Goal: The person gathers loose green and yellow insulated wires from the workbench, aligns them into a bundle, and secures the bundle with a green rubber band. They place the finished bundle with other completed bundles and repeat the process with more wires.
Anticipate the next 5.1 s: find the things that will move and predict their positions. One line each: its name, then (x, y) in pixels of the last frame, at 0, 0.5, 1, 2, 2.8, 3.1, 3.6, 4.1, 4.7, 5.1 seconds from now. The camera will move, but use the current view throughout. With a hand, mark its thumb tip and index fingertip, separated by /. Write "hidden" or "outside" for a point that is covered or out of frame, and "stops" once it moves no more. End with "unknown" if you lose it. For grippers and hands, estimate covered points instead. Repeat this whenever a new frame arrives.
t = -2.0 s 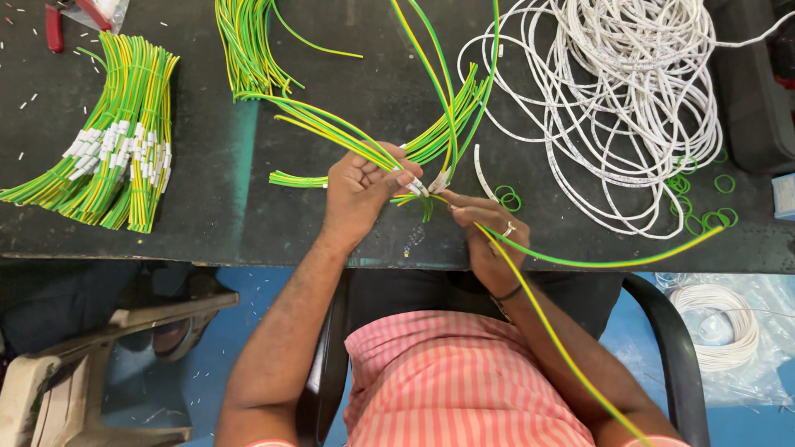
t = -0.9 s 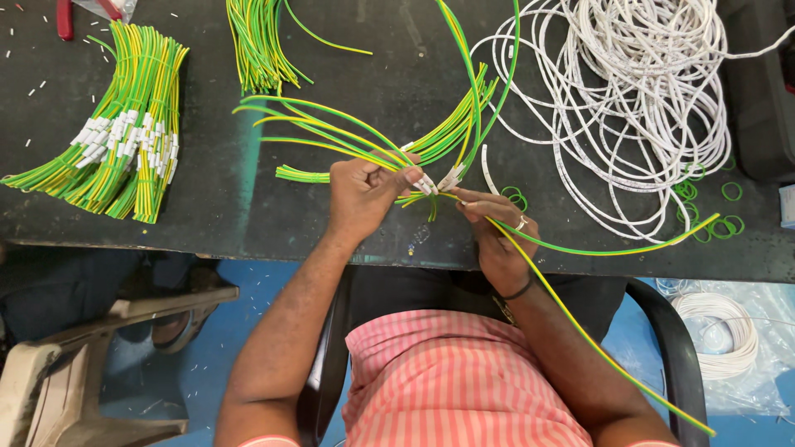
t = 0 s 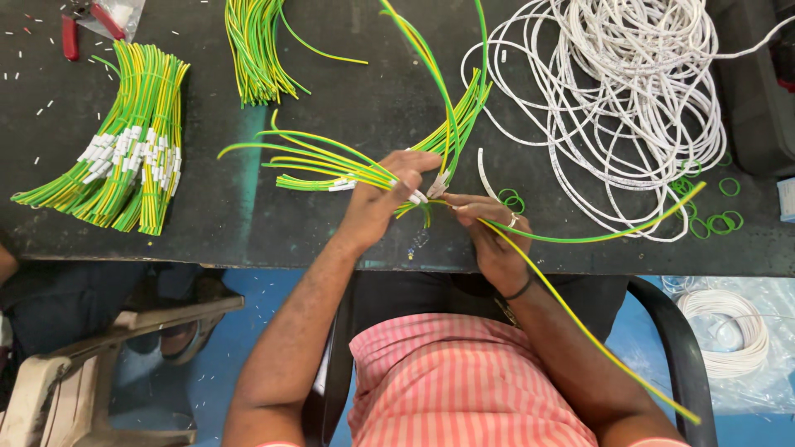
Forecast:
bundle of green and yellow wires with white sleeves: (420, 180) (416, 176) (409, 169) (429, 170) (457, 195) (478, 207) (459, 210) (441, 203) stops
left hand: (415, 180)/(432, 161) (451, 214)/(448, 198) (440, 205)/(436, 191) (470, 131)/(487, 159) (504, 186)/(508, 180) (522, 192)/(528, 179) (511, 211)/(503, 200) (488, 207)/(475, 207) (484, 200)/(479, 209) (487, 197)/(474, 205)
right hand: (465, 218)/(461, 213) (466, 207)/(466, 197) (612, 158)/(622, 145) (572, 194)/(573, 172) (574, 197)/(577, 176) (578, 171)/(586, 145) (621, 160)/(631, 134) (652, 157)/(658, 134) (636, 177)/(639, 154) (643, 194)/(674, 167)

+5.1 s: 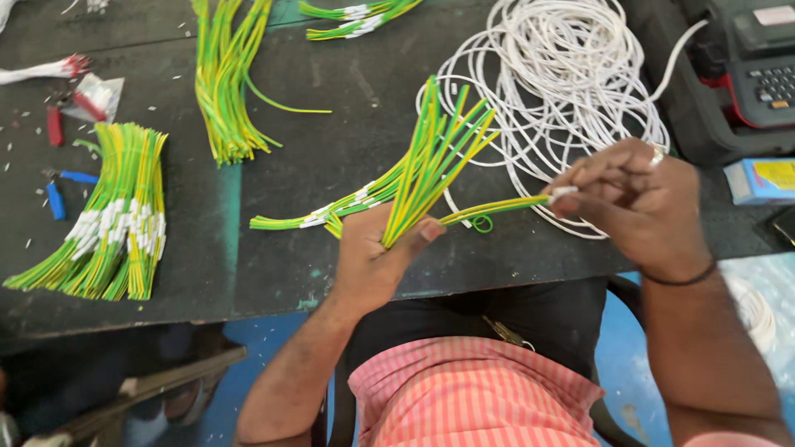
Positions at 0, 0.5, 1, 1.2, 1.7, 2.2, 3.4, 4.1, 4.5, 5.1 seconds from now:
bundle of green and yellow wires with white sleeves: (393, 238) (397, 244) (398, 240) (401, 242) (398, 242) (396, 241) (410, 237) (400, 235) (382, 246) (383, 236)
short white marker tube: (452, 205) (452, 205) (452, 205) (452, 205) (452, 205) (452, 205) (452, 205) (452, 205) (490, 197) (559, 182)
left hand: (433, 227)/(427, 233) (441, 229)/(432, 230) (438, 230)/(432, 234) (441, 234)/(434, 236) (442, 236)/(438, 231) (440, 236)/(436, 232) (451, 230)/(446, 230) (444, 218)/(443, 205) (428, 225)/(430, 208) (423, 221)/(425, 212)
right hand: (568, 205)/(586, 179) (573, 199)/(586, 178) (570, 203)/(573, 189) (569, 196)/(571, 181) (565, 198)/(566, 184) (566, 193)/(567, 178) (579, 177)/(551, 169) (475, 186)/(465, 186) (406, 204)/(401, 183) (552, 184)/(556, 177)

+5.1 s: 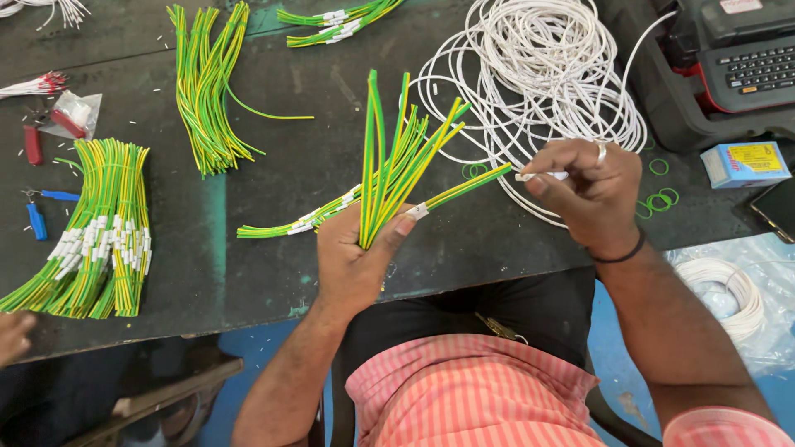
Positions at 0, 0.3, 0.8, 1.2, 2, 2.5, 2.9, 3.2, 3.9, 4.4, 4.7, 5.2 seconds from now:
bundle of green and yellow wires with white sleeves: (370, 237) (374, 237) (373, 237) (381, 238) (382, 238) (383, 240) (384, 241) (385, 242) (373, 240) (359, 239) (367, 240) (379, 217)
short white marker tube: (537, 176) (528, 163) (543, 170) (553, 174) (479, 224) (539, 164) (550, 166) (556, 172) (506, 192) (480, 202) stops
left hand: (408, 221)/(409, 211) (412, 221)/(413, 212) (412, 221)/(413, 210) (421, 223)/(424, 210) (421, 222)/(424, 212) (422, 224)/(423, 214) (422, 225)/(423, 215) (426, 226)/(427, 218) (410, 221)/(413, 210) (384, 215)/(392, 203) (402, 218)/(405, 206) (400, 213)/(416, 198)
right hand: (530, 179)/(533, 171) (516, 172)/(523, 158) (517, 173)/(519, 158) (524, 193)/(523, 177) (507, 196)/(493, 193) (551, 166)/(547, 152) (553, 179)/(552, 162) (545, 183)/(550, 168) (455, 216)/(459, 202) (462, 200)/(432, 171) (460, 137)/(413, 156) (394, 177)/(370, 199)

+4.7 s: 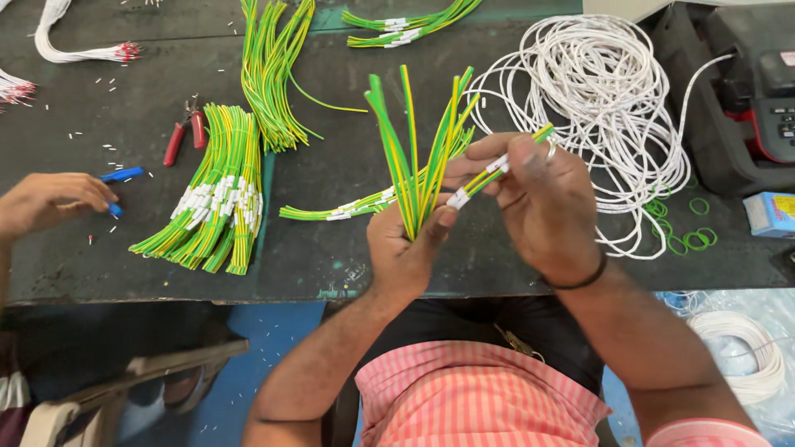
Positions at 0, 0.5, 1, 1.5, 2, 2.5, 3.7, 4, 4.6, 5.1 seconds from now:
bundle of green and yellow wires with white sleeves: (416, 228) (435, 206) (444, 183) (432, 177) (381, 156) (356, 155) (370, 161) (373, 159) (383, 164) (347, 171)
left hand: (451, 213)/(452, 204) (458, 204)/(470, 196) (463, 179)/(465, 194) (430, 143)/(418, 114) (363, 71)/(385, 73) (291, 59)/(312, 49) (380, 131)/(402, 134) (390, 133)/(409, 134) (402, 132)/(404, 103) (263, 119)/(328, 140)
right hand: (523, 143)/(473, 156) (457, 172)/(428, 190) (471, 126)/(434, 141) (471, 117)/(437, 130) (436, 182)/(434, 187) (435, 239)/(415, 197) (412, 264)/(398, 231) (407, 259)/(399, 236) (399, 247)/(409, 231) (412, 257)/(414, 232)

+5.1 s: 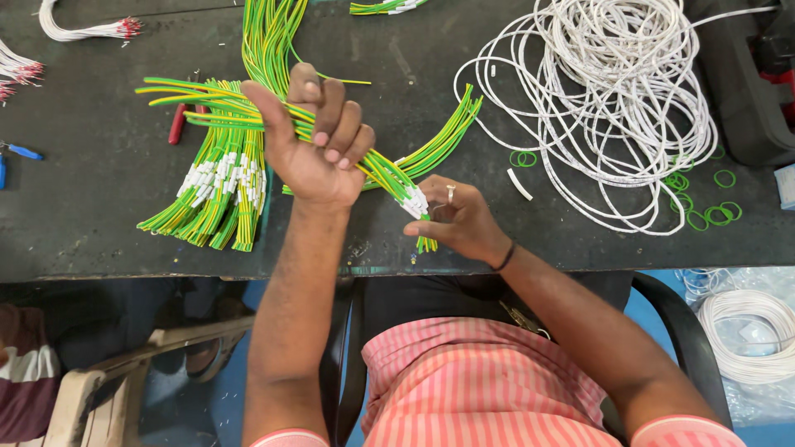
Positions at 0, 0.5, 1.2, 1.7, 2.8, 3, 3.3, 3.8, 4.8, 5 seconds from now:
bundle of green and yellow wires with white sleeves: (338, 143) (367, 151) (420, 172) (418, 172) (427, 186) (430, 196) (440, 205) (426, 198) (431, 223) (433, 228)
green rubber band: hidden hidden (515, 155) (495, 162) (476, 186) (462, 195) (475, 190) (499, 182) (491, 186) (506, 191)
left hand: (246, 89)/(314, 109) (377, 121)/(393, 155) (445, 154)/(434, 177) (461, 158)/(460, 156) (458, 180)/(453, 181) (460, 182)/(451, 189) (468, 188)/(461, 190) (450, 185)/(454, 168) (474, 188)/(483, 167) (476, 205)/(485, 193)
right hand: (408, 231)/(411, 206) (406, 217)/(418, 193) (520, 163)/(522, 161) (511, 165)/(509, 166) (496, 186)/(500, 208) (478, 225)/(468, 226) (483, 187)/(477, 184) (493, 204)/(472, 177) (486, 207)/(474, 180) (499, 196)/(481, 163)

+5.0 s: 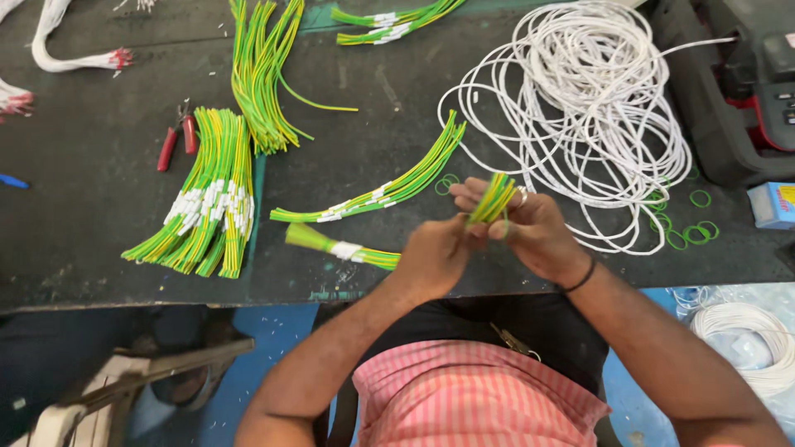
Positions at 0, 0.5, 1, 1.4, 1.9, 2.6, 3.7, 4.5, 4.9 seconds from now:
bundle of green and yellow wires with white sleeves: (429, 258) (432, 258) (412, 249) (395, 246) (415, 259) (417, 266) (433, 267) (454, 298) (454, 303)
green rubber band: (499, 221) (502, 227) (462, 254) (451, 233) (464, 270) (513, 244) hidden hidden hidden
left hand: (470, 235)/(479, 223) (483, 231)/(489, 221) (465, 231)/(454, 248) (435, 203)/(428, 204) (469, 230)/(476, 239) (495, 284)/(483, 269) (480, 266)/(464, 261) (493, 315)/(460, 301) (495, 316)/(463, 305)
right hand: (493, 227)/(473, 194) (489, 234)/(471, 187) (464, 289)/(451, 285) (492, 252)/(464, 234) (466, 311)/(458, 301) (496, 255)/(497, 241) (517, 200)/(518, 204) (558, 230)/(580, 226) (551, 230)/(578, 231)

